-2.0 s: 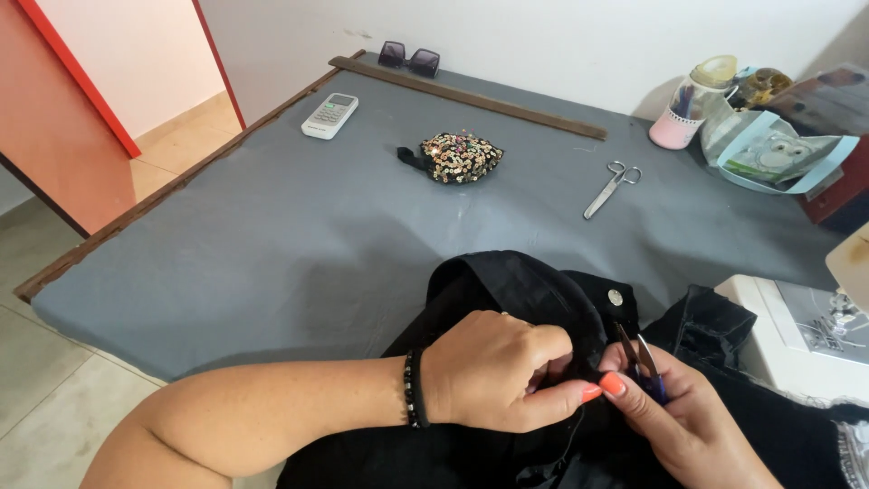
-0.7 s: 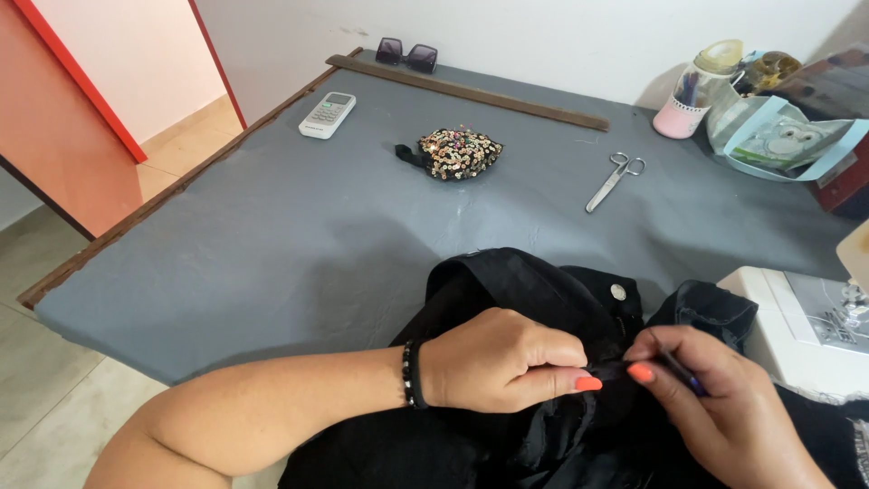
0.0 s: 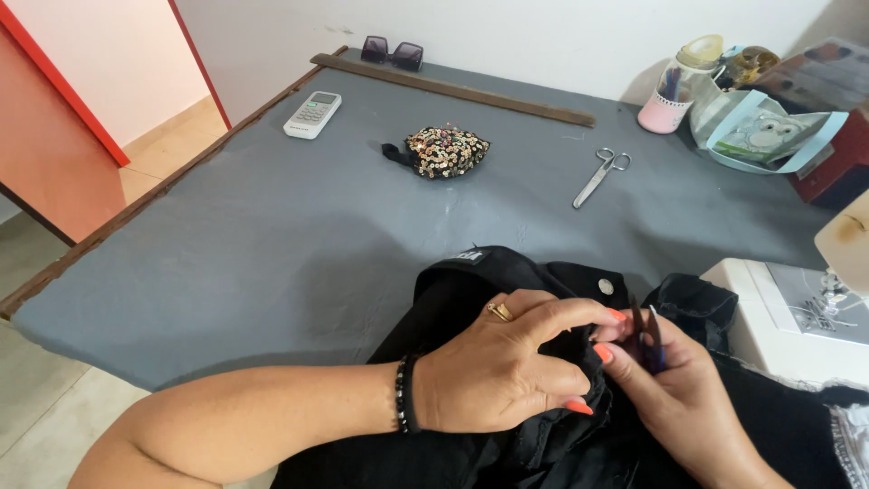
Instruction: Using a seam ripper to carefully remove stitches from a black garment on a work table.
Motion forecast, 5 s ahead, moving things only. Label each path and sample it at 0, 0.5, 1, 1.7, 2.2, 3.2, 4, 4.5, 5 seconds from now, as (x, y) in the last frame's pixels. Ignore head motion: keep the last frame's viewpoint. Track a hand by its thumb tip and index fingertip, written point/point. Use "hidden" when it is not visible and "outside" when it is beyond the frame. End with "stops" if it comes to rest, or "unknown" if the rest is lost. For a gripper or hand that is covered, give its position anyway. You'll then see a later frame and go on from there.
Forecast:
black garment with silver button: (546, 428) (542, 405) (537, 399) (538, 403) (544, 415) (542, 426) (544, 426) (545, 412) (540, 413)
blue-handled thread snips (seam ripper): (649, 340) (660, 367) (597, 366) (590, 362) (637, 361) (639, 365) (620, 364) (641, 352) (638, 368)
left hand: (591, 401)/(559, 403) (567, 359)/(555, 354) (563, 358)/(552, 354) (565, 360)/(559, 364) (558, 369)/(539, 365) (552, 361)/(531, 370) (552, 368)/(524, 375) (543, 357)/(515, 364) (575, 373)/(519, 375)
right hand: (601, 351)/(600, 341) (675, 325)/(629, 399) (613, 360)/(616, 422) (601, 362)/(622, 417) (587, 382)/(598, 346) (580, 381)/(601, 339) (588, 370)/(596, 368) (606, 357)/(604, 357) (601, 374)/(602, 360)

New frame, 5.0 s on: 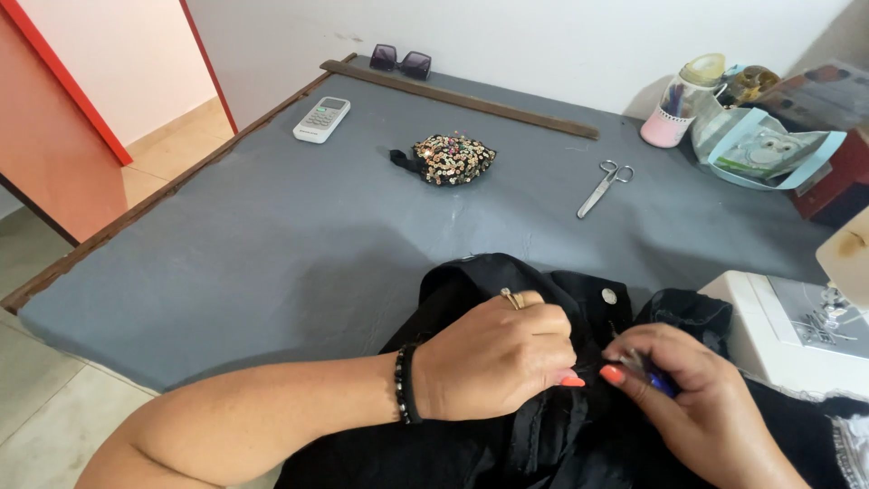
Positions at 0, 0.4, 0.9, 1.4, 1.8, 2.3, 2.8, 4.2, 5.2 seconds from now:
black garment with silver button: (549, 414) (555, 412) (553, 395) (550, 394) (551, 395) (554, 396) (555, 404) (552, 423) (555, 418)
blue-handled thread snips (seam ripper): (646, 371) (628, 334) (607, 360) (604, 364) (595, 363) (594, 362) (628, 370) (649, 356) (637, 369)
left hand: (585, 374)/(529, 376) (583, 382)/(573, 385) (564, 353)/(559, 350) (565, 355)/(562, 349) (565, 356)/(566, 352) (573, 356)/(578, 356) (577, 377)/(572, 369) (552, 362)/(504, 370) (563, 371)/(559, 349)
right hand: (609, 377)/(611, 362) (598, 351)/(598, 339) (628, 354)/(600, 406) (620, 360)/(623, 416) (611, 359)/(610, 413) (608, 362)/(614, 413) (653, 380)/(614, 399) (605, 365)/(631, 379) (596, 382)/(596, 368)

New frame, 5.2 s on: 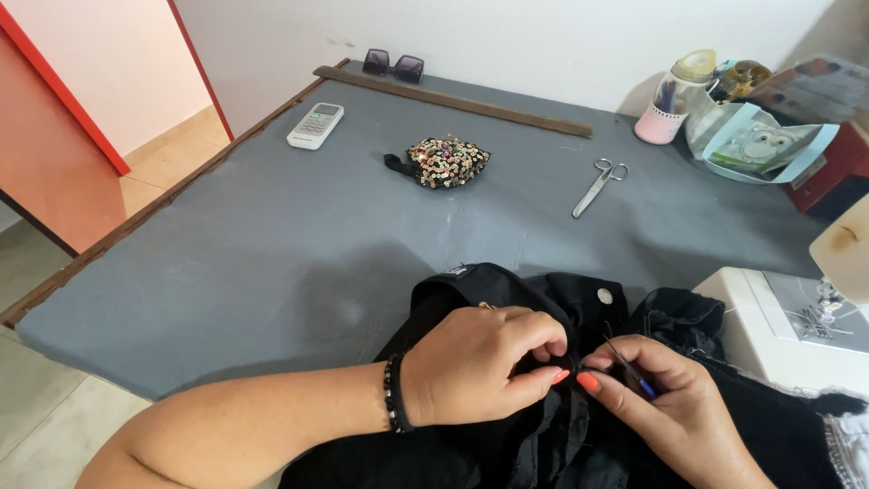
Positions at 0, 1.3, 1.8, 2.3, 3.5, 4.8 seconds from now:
black garment with silver button: (550, 421) (554, 421) (554, 410) (554, 400) (547, 396) (531, 406)
blue-handled thread snips (seam ripper): (631, 371) (631, 362) (617, 338) (655, 322) (592, 365) (596, 371)
left hand: (556, 374)/(552, 352) (559, 361)/(524, 374) (572, 360)/(560, 366) (568, 344)/(548, 347) (559, 341)/(545, 343) (544, 335)/(532, 355)
right hand: (591, 384)/(590, 370) (591, 366)/(585, 359) (584, 341)/(577, 345) (669, 323)/(626, 317) (604, 361)/(621, 419) (610, 366)/(611, 419)

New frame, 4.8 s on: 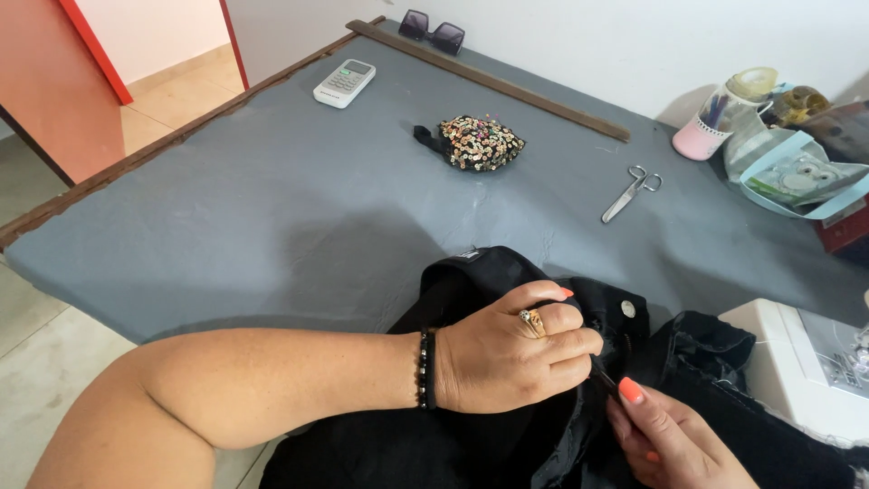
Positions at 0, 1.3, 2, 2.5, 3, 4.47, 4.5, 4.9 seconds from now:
black garment with silver button: (557, 418) (563, 427) (564, 417) (570, 422) (575, 416) (592, 413) (590, 410) (584, 409)
blue-handled thread snips (seam ripper): (611, 384) (658, 381) (645, 368) (641, 371) (655, 361) (699, 368) (703, 377) (605, 394)
left hand: (581, 346)/(562, 365) (583, 358)/(558, 372) (572, 360)/(562, 359) (610, 390)/(567, 370) (605, 372)/(570, 377) (610, 371)/(579, 367) (606, 368)/(574, 365) (596, 361)/(569, 368)
right hand: (626, 382)/(620, 435) (601, 390)/(615, 350) (604, 375)/(616, 382) (610, 378)/(603, 382) (623, 360)/(616, 368) (711, 353)/(657, 377) (743, 354)/(671, 402) (599, 412)/(586, 398)

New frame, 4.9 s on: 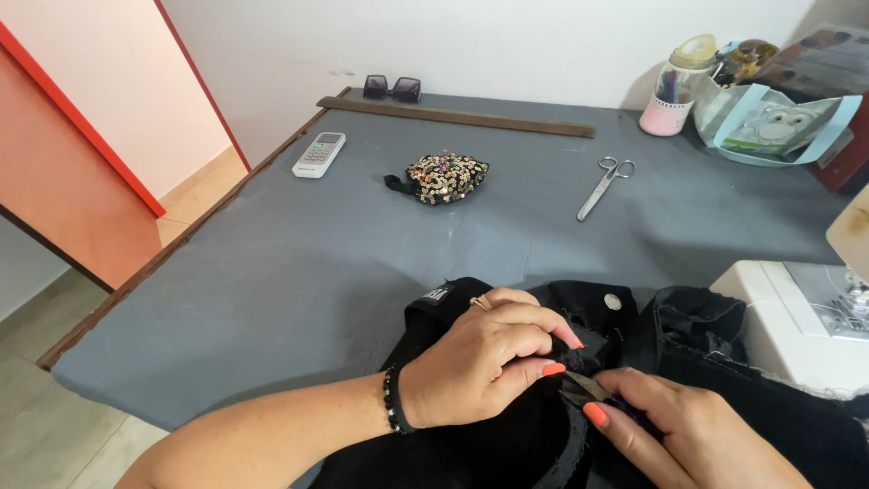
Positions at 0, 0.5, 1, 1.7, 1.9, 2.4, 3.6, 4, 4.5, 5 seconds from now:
black garment with silver button: (557, 413) (556, 413) (554, 414) (554, 418) (553, 417) (555, 416) (548, 424) (548, 441) (553, 449) (553, 433)
blue-handled thread snips (seam ripper): (597, 394) (612, 388) (593, 381) (591, 381) (588, 380) (594, 377) (598, 375) (641, 378) (638, 393) (665, 384)
left hand: (558, 363)/(537, 375) (557, 356)/(528, 365) (553, 365)/(541, 378) (559, 370)/(541, 384) (556, 367)/(542, 383) (557, 362)/(540, 375) (558, 370)/(553, 372) (573, 380)/(537, 382) (576, 388)/(526, 396) (564, 372)/(534, 383)
right hand: (592, 414)/(582, 402) (630, 383)/(613, 449) (614, 379)/(600, 435) (597, 380)/(618, 436) (601, 372)/(609, 435) (605, 372)/(614, 434) (614, 375)/(640, 440) (599, 398)/(588, 344) (601, 402)/(600, 387) (624, 392)/(620, 378)

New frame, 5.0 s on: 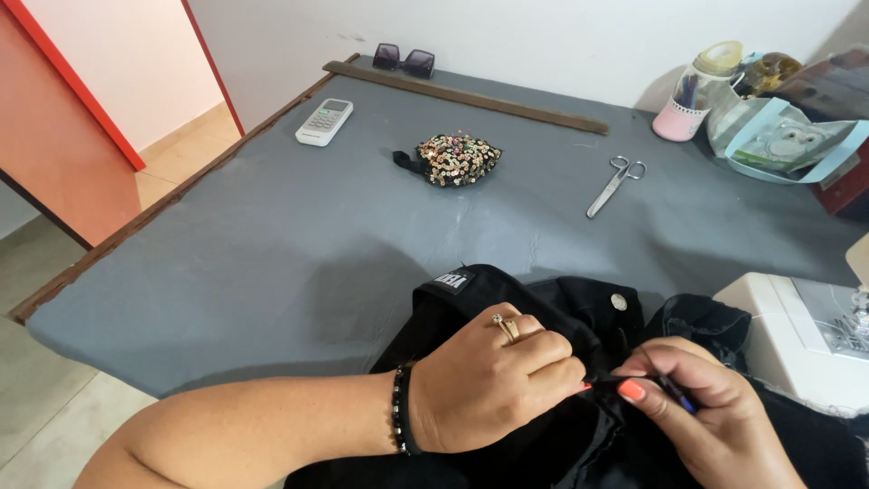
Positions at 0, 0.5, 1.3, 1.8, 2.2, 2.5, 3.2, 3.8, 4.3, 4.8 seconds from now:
black garment with silver button: (559, 429) (561, 429) (566, 452) (567, 448) (566, 434) (566, 450) (568, 437) stops
blue-handled thread snips (seam ripper): (671, 388) (662, 383) (664, 358) (654, 362) (654, 363) (652, 372) (647, 378) (639, 370) (627, 417) (622, 410)
left hand: (584, 371)/(551, 379) (592, 400)/(577, 382) (593, 419)/(572, 399) (596, 421)/(581, 393) (587, 387)/(581, 383) (613, 418)/(562, 388) (588, 382)/(579, 382) (592, 385)/(587, 387) (591, 384)/(578, 386) (588, 382)/(580, 391)
right hand: (629, 393)/(626, 379) (618, 390)/(616, 374) (635, 367)/(639, 384) (627, 368)/(613, 373) (618, 369)/(623, 379) (611, 375)/(628, 400) (612, 381)/(604, 372) (606, 376)/(608, 365) (640, 396)/(618, 467) (633, 396)/(630, 462)

